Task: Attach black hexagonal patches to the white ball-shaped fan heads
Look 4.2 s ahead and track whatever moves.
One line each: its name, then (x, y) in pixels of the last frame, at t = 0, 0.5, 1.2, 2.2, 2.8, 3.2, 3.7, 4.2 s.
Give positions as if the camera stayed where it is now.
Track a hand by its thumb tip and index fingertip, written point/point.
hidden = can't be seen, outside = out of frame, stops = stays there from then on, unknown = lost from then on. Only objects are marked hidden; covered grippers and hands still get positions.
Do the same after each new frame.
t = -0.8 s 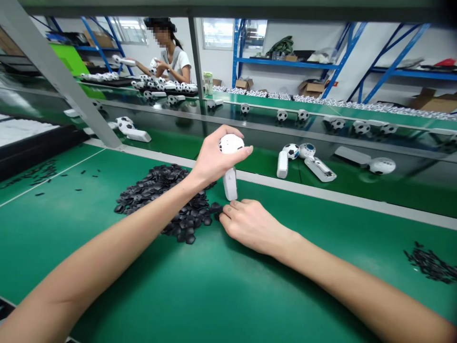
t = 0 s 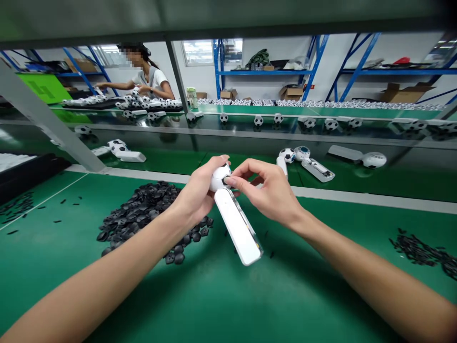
white soccer-ball handheld fan: (233, 212) (232, 218) (230, 214) (212, 169) (208, 172) (212, 176) (217, 180) (218, 189)
black hexagonal patch: hidden hidden hidden hidden hidden (221, 188) (228, 177) hidden
left hand: (231, 157)/(226, 164) (241, 165)/(235, 174) (243, 156)/(233, 168) (229, 157)/(220, 153) (209, 140)/(215, 155) (220, 149)/(221, 164) (207, 160)/(224, 171) (217, 179)/(230, 185)
right hand: (227, 178)/(231, 185) (220, 198)/(245, 185) (221, 184)/(247, 186) (208, 232)/(212, 233) (214, 225)/(211, 230) (222, 193)/(222, 198) (218, 179)/(235, 182) (211, 203)/(234, 197)

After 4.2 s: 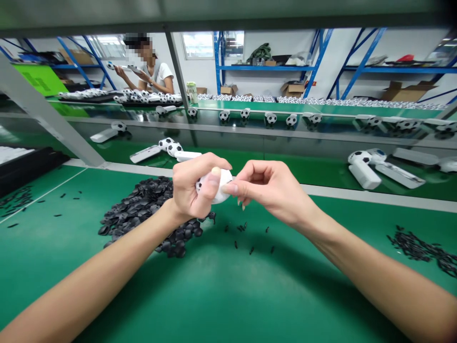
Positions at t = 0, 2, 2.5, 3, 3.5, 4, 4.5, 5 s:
white soccer-ball handheld fan: (220, 184) hidden (205, 162) (206, 141) (220, 140) (224, 134) (218, 134) (205, 133)
black hexagonal patch: hidden hidden (234, 182) (239, 176) (235, 170) (235, 169) hidden hidden
right hand: (214, 197)/(236, 193) (214, 210)/(215, 214) (238, 185)/(236, 189) (240, 177)/(241, 179) (228, 171)/(246, 177) (230, 170)/(245, 177) (245, 161)/(239, 171) (210, 211)/(207, 209)

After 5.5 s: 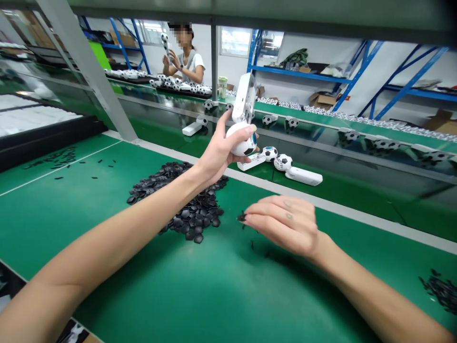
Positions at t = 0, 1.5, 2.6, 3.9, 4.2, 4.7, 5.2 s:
white soccer-ball handheld fan: (243, 118) (257, 131) (279, 151) (278, 141) (219, 134) (234, 149) (243, 147)
black hexagonal patch: (241, 218) (277, 173) hidden hidden hidden hidden hidden
left hand: (258, 130)/(243, 112) (279, 142)/(266, 143) (285, 167)/(283, 148) (288, 138)/(274, 141) (229, 135)/(221, 134) (250, 142)/(246, 139) (262, 198)/(254, 181)
right hand: (249, 217)/(244, 225) (277, 174)/(272, 169) (279, 185)/(283, 175) (266, 172)/(280, 176) (272, 234)/(270, 239) (221, 244)/(234, 208) (278, 233)/(281, 205)

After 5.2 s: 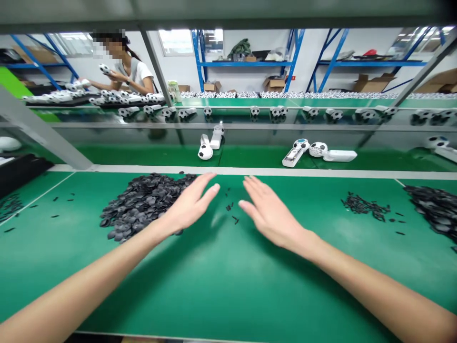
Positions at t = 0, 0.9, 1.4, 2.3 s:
left hand: (220, 183)/(217, 173) (345, 203)/(330, 189) (344, 172)/(339, 175) (198, 186)/(189, 171)
right hand: (237, 206)/(242, 185) (432, 314)/(397, 290) unknown

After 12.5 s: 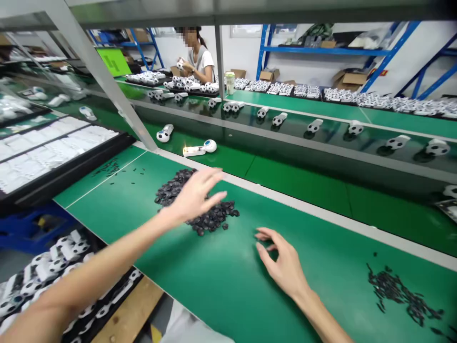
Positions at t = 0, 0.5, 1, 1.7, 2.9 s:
bunch of black hexagonal patches: (220, 213) (213, 216) (237, 223) (262, 225) (248, 220)
left hand: (222, 182)/(221, 171) (217, 215)/(218, 197) (242, 222)/(245, 202) (261, 238)/(266, 216) (233, 192)/(236, 203)
right hand: (257, 241)/(254, 231) (208, 230)/(214, 205) (246, 253)/(250, 223) (281, 250)/(284, 237) (280, 232)/(282, 235)

